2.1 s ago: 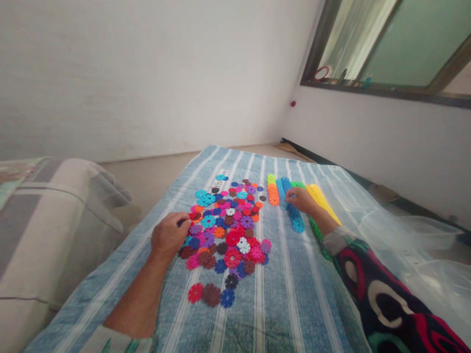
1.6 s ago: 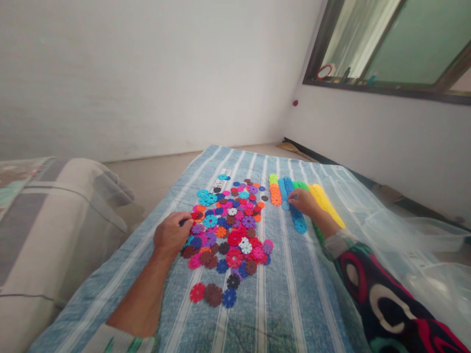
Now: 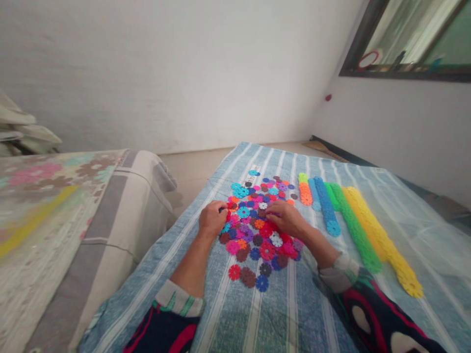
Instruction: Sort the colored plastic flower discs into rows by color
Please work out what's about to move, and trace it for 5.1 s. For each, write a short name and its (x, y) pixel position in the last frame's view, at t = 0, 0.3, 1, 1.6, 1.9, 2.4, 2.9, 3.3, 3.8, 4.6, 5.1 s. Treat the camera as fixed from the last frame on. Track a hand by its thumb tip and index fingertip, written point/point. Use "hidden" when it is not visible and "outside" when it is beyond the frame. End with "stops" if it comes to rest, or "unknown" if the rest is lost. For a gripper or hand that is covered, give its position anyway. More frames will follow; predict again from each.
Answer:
turquoise flower disc: (225, 228) (220, 231) (220, 232) (227, 231) (231, 230) (238, 228) (265, 226) (337, 219) (334, 226) (338, 227) (341, 228)
turquoise flower disc: hidden hidden hidden hidden hidden hidden hidden hidden (227, 216) (229, 217) (265, 228)
left hand: (225, 211)/(230, 210) (224, 212)/(225, 212) (221, 230)/(217, 228) (225, 240)/(223, 233) (224, 243)/(223, 236) (235, 230)/(232, 224) (258, 226)/(255, 225) (231, 214)/(228, 218) (223, 213)/(220, 218) (230, 215)/(224, 212) (266, 227)/(258, 222)
right hand: (268, 216)/(263, 218) (281, 220)/(278, 224) (285, 219)/(281, 222) (285, 219)/(280, 223) (285, 219)/(281, 222) (277, 220)/(273, 221) (269, 224)/(260, 226) (338, 216)/(329, 217) (338, 224)/(331, 222) (308, 227)/(303, 225) (278, 237)/(276, 241)

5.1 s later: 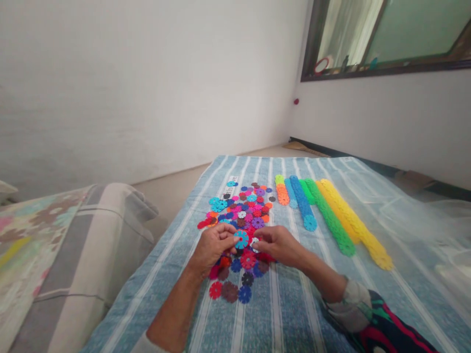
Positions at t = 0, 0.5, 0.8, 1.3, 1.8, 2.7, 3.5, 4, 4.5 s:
turquoise flower disc: (241, 239) (298, 216) (309, 221) (306, 224) (306, 225) (311, 228) (311, 228) hidden hidden
turquoise flower disc: (219, 205) (219, 205) (219, 205) (219, 205) (219, 205) (220, 204) (257, 222) (287, 216) (311, 221)
left hand: (241, 239)/(235, 235) (250, 237)/(248, 238) (249, 238)/(248, 241) (247, 238)/(246, 243) (246, 240)/(246, 244) (221, 207)/(218, 207) (251, 225)/(253, 226) (245, 215)/(247, 217) (212, 210)/(213, 211)
right hand: (254, 246)/(254, 250) (302, 215)/(296, 219) (319, 217)/(310, 217) (302, 220)/(307, 211) (302, 219)/(307, 211) (272, 233)/(271, 237) (267, 227)/(262, 220) (290, 213)/(288, 220) (318, 219)/(312, 223)

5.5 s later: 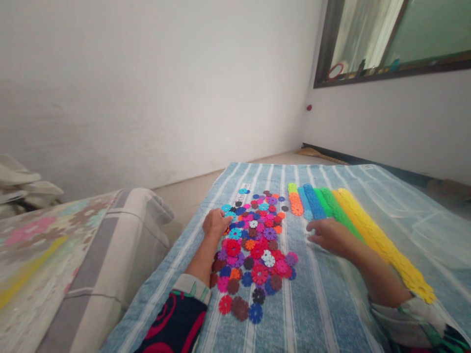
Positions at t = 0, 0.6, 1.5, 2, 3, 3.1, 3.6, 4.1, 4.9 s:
turquoise flower disc: (230, 216) (228, 212) (320, 229) (331, 235) hidden hidden (329, 237) stops
small blue flower disc: hidden hidden hidden hidden (225, 215) (224, 214) (276, 228) (287, 228) (316, 210)
left hand: (230, 217)/(225, 218) (224, 209)/(222, 215) (283, 225)/(279, 232) (219, 211)/(221, 212) (226, 215)/(225, 217) (225, 213)/(224, 215) (274, 224)/(274, 226) (280, 227)/(280, 229) (242, 210)/(242, 213)
right hand: (312, 237)/(308, 234) (305, 239)/(302, 235) (330, 228)/(326, 233) (342, 235)/(335, 238) (308, 232)/(305, 230) (306, 233)/(302, 231) (282, 232)/(277, 231) (293, 228)/(290, 232) (317, 208)/(313, 210)

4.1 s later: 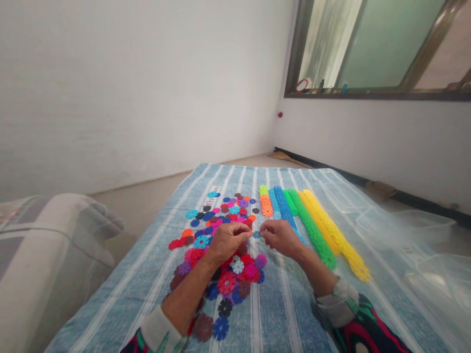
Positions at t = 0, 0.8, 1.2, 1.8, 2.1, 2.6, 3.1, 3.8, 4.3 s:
small blue flower disc: (257, 234) (285, 213) hidden hidden hidden hidden hidden hidden hidden
white flower disc: (223, 231) (223, 231) (223, 231) (224, 232) (216, 235) (199, 234) stops
left hand: (250, 233)/(250, 236) (210, 219)/(211, 222) (195, 224)/(198, 223) (224, 232)/(224, 232) (215, 237)/(212, 239) (192, 233)/(197, 236) (190, 243)/(193, 244) (186, 272)/(184, 268) (186, 263)/(183, 264)
right hand: (263, 233)/(261, 237) (285, 212)/(282, 213) (256, 239)/(255, 243) (255, 242)/(254, 248) (256, 243)/(254, 249) (256, 244)/(254, 247) stops

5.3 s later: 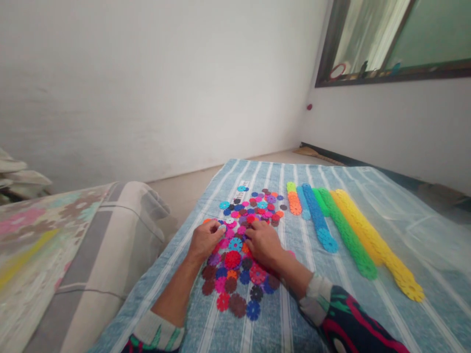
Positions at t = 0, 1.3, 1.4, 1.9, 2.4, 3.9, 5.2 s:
turquoise flower disc: (262, 205) (262, 205) (262, 205) (292, 203) (328, 232) (325, 233) (323, 234)
large turquoise flower disc: (235, 244) (221, 257) stops
right hand: (246, 241)/(246, 239) (261, 204)/(264, 205) (261, 207)/(264, 206) (296, 200)/(295, 202) (329, 234)/(328, 236) (329, 253)/(328, 227) (332, 246)/(324, 234)

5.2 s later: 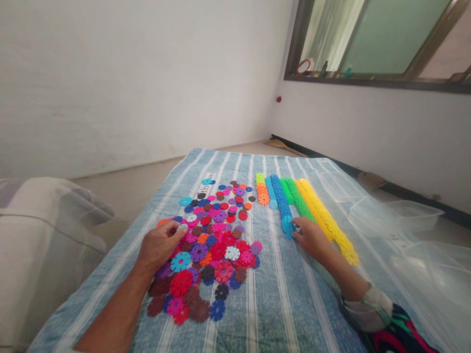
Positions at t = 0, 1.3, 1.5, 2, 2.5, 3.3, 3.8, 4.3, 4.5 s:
small turquoise flower disc: (208, 181) (208, 181) (208, 181) (199, 187) (203, 191) (287, 215) (290, 227) (288, 223) (287, 221)
right hand: (295, 234)/(289, 224) (269, 232)/(263, 221) (237, 217)/(235, 215) (201, 191)/(198, 189) (202, 193)/(198, 192) (287, 219)/(287, 219) (296, 230)/(291, 225) (295, 241)/(292, 234) (294, 239)/(291, 232)

